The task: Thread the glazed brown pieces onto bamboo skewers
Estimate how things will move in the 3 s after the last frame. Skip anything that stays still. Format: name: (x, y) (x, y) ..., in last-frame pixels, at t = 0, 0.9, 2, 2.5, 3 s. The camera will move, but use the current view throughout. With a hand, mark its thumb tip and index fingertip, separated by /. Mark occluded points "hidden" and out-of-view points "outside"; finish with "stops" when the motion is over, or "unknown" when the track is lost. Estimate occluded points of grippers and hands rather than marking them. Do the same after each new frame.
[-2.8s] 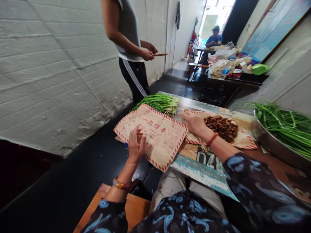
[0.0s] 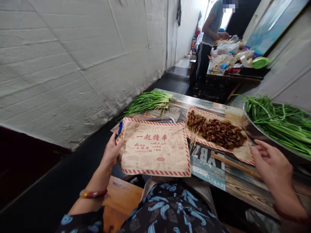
metal tray lined with printed paper: (155, 148) (136, 160) (148, 150) (151, 142) (153, 136)
left hand: (127, 139)/(117, 131) (98, 151)/(90, 143) (114, 136)/(106, 128) unknown
right hand: (251, 147)/(250, 141) (155, 115)/(155, 116) (172, 102)/(168, 92) (207, 131)/(204, 126) (190, 132)/(194, 130)

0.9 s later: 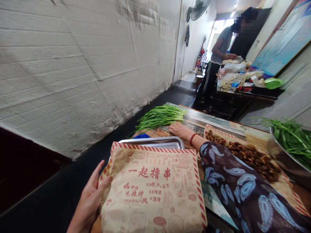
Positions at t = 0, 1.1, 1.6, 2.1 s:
metal tray lined with printed paper: (153, 188) (166, 176) (167, 164) (168, 156)
bunch of skewers threaded with brown pieces: (215, 139) (215, 139) (215, 139) (220, 147)
left hand: (114, 175)/(103, 162) (132, 156)/(121, 145) unknown
right hand: (171, 132)/(170, 132) (193, 121)/(190, 110) (239, 160)/(233, 152) (215, 158)/(219, 154)

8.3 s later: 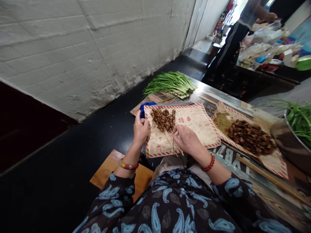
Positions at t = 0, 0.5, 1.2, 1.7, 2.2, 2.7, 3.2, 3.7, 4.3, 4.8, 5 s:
metal tray lined with printed paper: (181, 128) (179, 129) (170, 125) (171, 125) (173, 123) (174, 124) (176, 123) (179, 120) stops
bunch of skewers threaded with brown pieces: (164, 122) (169, 116) (169, 116) (169, 116) (169, 116) (169, 116) (169, 116) (169, 116) (169, 116) (165, 116) (166, 117)
left hand: (148, 120)/(141, 111) (146, 119)/(137, 108) (144, 114)/(132, 103) (143, 113)/(130, 103) (154, 122)/(139, 110) (156, 117)/(146, 103) (157, 115)/(147, 101) (157, 113)/(149, 102) (165, 144)/(164, 128) unknown
right hand: (174, 135)/(174, 134) (202, 108)/(204, 102) (197, 97)/(195, 99) (195, 98)/(194, 98) (196, 98)/(195, 100) (208, 104)/(206, 107) (211, 115)/(209, 115) (208, 135)/(204, 127) (198, 146)/(191, 139) (173, 141)/(171, 134) (177, 140)/(175, 135)

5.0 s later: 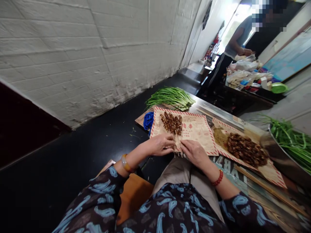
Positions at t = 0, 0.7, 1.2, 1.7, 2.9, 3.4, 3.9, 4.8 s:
paper-lined tray of glazed brown pieces: (245, 151) (245, 151) (245, 151) (245, 151) (246, 141) (252, 144) (244, 144) (282, 159)
bunch of skewers threaded with brown pieces: (173, 126) (175, 126) (175, 124) (180, 121) hidden (195, 124) stops
steel bowl of green chives: (291, 150) (291, 150) (291, 150) (291, 150) outside outside outside outside
bundle of bare bamboo skewers: (265, 190) (265, 190) (265, 190) (265, 190) (265, 190) (265, 190) (265, 190) (280, 190)
left hand: (174, 151)/(175, 151) (172, 161)/(175, 142) (175, 151)/(175, 137) (177, 148)/(181, 133) (267, 159)/(250, 157) (249, 157)/(246, 158) (251, 156)/(255, 160) (259, 165)/(259, 156)
right hand: (181, 147)/(179, 143) (180, 137)/(180, 141) (180, 138)/(181, 140) (185, 137)/(186, 136) outside outside (279, 167)/(277, 165) (293, 199)/(285, 191)

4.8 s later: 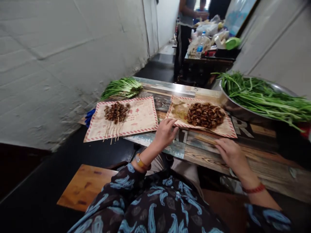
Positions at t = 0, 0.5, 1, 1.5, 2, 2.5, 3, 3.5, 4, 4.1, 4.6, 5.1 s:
bundle of bare bamboo skewers: (214, 142) (219, 141) (218, 142) (217, 137) (227, 142) (221, 141) (203, 142) (209, 148) (215, 147) (218, 147) (241, 149) (241, 149)
single bamboo skewer: hidden hidden hidden hidden hidden hidden hidden hidden hidden hidden (219, 137) (193, 135)
left hand: (177, 128)/(178, 121) (141, 127)/(143, 129) (150, 122)/(150, 123) (156, 127)/(158, 127) (180, 136)/(183, 129) (181, 135)/(183, 130) (181, 137)/(180, 138) (182, 147)/(181, 148) (170, 132)/(170, 136) (166, 128)/(165, 133) (170, 124)/(170, 128) (182, 128)/(182, 130)
right hand: (216, 146)/(213, 141) (223, 147)/(220, 143) (221, 145)/(218, 141) (212, 137)/(208, 134) (224, 143)/(219, 141) (221, 143)/(216, 139) (204, 145)/(201, 142) (204, 149)/(203, 146) (212, 152)/(215, 151) (219, 151)/(222, 152) (242, 148)/(240, 141) (201, 143)/(194, 136)

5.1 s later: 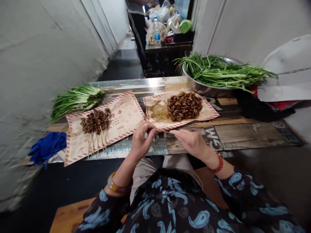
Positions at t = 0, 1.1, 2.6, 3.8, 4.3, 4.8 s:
single bamboo skewer: (168, 131) (184, 85) (168, 106) (166, 104) stops
glazed brown piece: hidden (166, 100) (158, 98) (159, 98) stops
left hand: (154, 128)/(155, 130) (168, 104)/(166, 101) (158, 95)/(159, 95) (159, 95)/(157, 98) (160, 96)/(158, 97) (161, 97)/(160, 97)
right hand: (178, 136)/(170, 131) (185, 93)/(181, 96) (174, 111)/(166, 104) stops

